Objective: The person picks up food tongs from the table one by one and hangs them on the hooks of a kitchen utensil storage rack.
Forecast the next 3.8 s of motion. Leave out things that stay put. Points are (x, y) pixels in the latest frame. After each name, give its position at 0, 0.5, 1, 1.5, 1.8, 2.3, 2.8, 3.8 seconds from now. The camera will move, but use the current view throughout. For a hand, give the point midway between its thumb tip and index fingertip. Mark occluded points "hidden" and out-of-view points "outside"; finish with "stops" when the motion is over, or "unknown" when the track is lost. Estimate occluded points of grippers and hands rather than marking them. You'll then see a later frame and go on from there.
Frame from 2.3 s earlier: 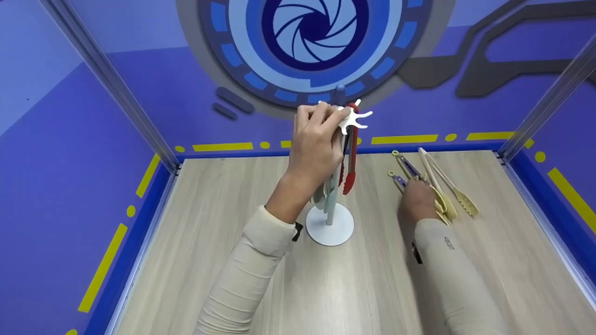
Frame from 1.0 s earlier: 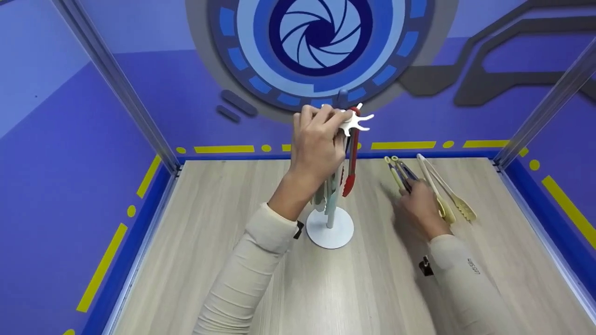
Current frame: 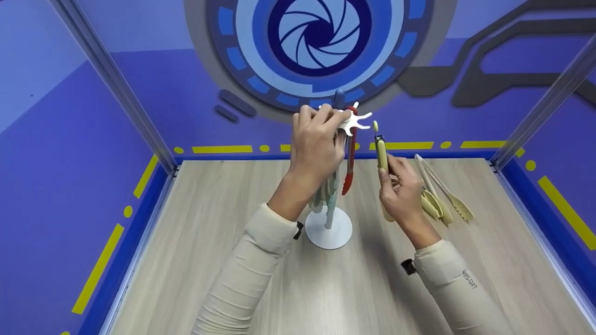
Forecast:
yellow silicone and steel tongs: (383, 169) (382, 167) (383, 162) (382, 160) (379, 160) (375, 161) (365, 164) (362, 162)
right hand: (382, 166) (382, 164) (382, 157) (381, 155) (381, 156) (376, 159) (364, 161) (360, 159)

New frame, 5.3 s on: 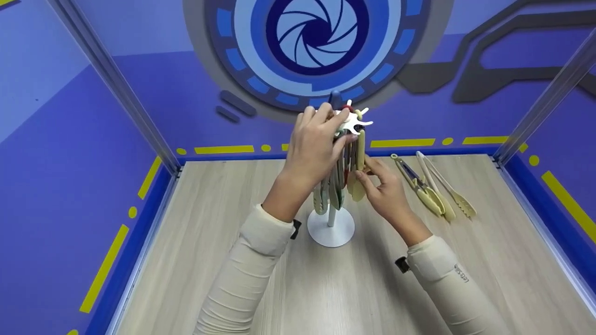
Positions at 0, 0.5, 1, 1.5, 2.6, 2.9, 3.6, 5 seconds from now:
yellow silicone and steel tongs: (419, 185) (419, 185) (414, 177) (415, 179) (412, 183) (410, 188) (408, 200) (401, 199)
right hand: (360, 166) (384, 165) (408, 182) (415, 187) (409, 193) (406, 198) (408, 212) (393, 198)

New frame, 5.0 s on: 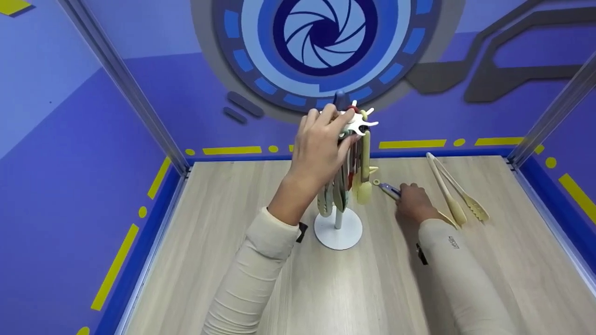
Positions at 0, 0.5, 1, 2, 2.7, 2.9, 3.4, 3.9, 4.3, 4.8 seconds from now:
yellow silicone and steel tongs: (410, 202) (411, 203) (409, 198) (405, 180) (396, 180) (394, 180) (389, 175) (387, 174) (386, 174) (377, 174)
right hand: (402, 200) (402, 201) (404, 198) (404, 174) (396, 177) (395, 176) (390, 170) (387, 168) (384, 170) (374, 169)

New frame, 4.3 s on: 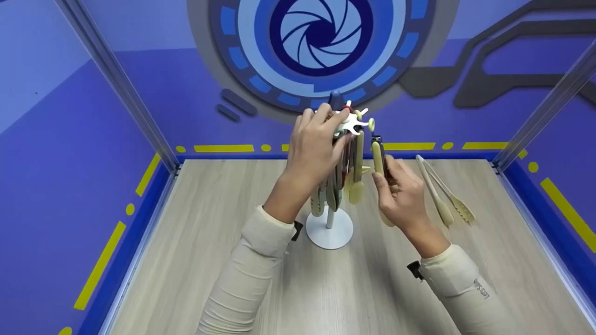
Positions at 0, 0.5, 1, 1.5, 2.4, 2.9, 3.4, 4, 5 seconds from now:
yellow silicone and steel tongs: (381, 174) (372, 174) (362, 172) (362, 171) (365, 171) (362, 168) stops
right hand: (378, 170) (368, 170) (359, 168) (360, 166) (361, 167) (358, 166) (360, 168) (419, 178) (438, 197)

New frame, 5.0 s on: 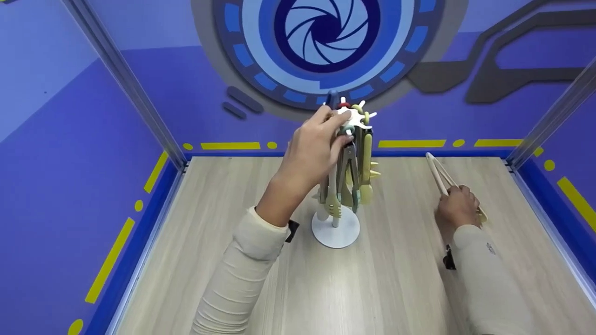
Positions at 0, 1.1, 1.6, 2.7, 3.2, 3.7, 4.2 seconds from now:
white tongs with beige tips: (453, 187) (447, 190) (438, 184) (408, 168) (401, 173) (389, 175) (382, 171)
right hand: (447, 196) (449, 204) (444, 195) (405, 186) (394, 188) (385, 191) (382, 189)

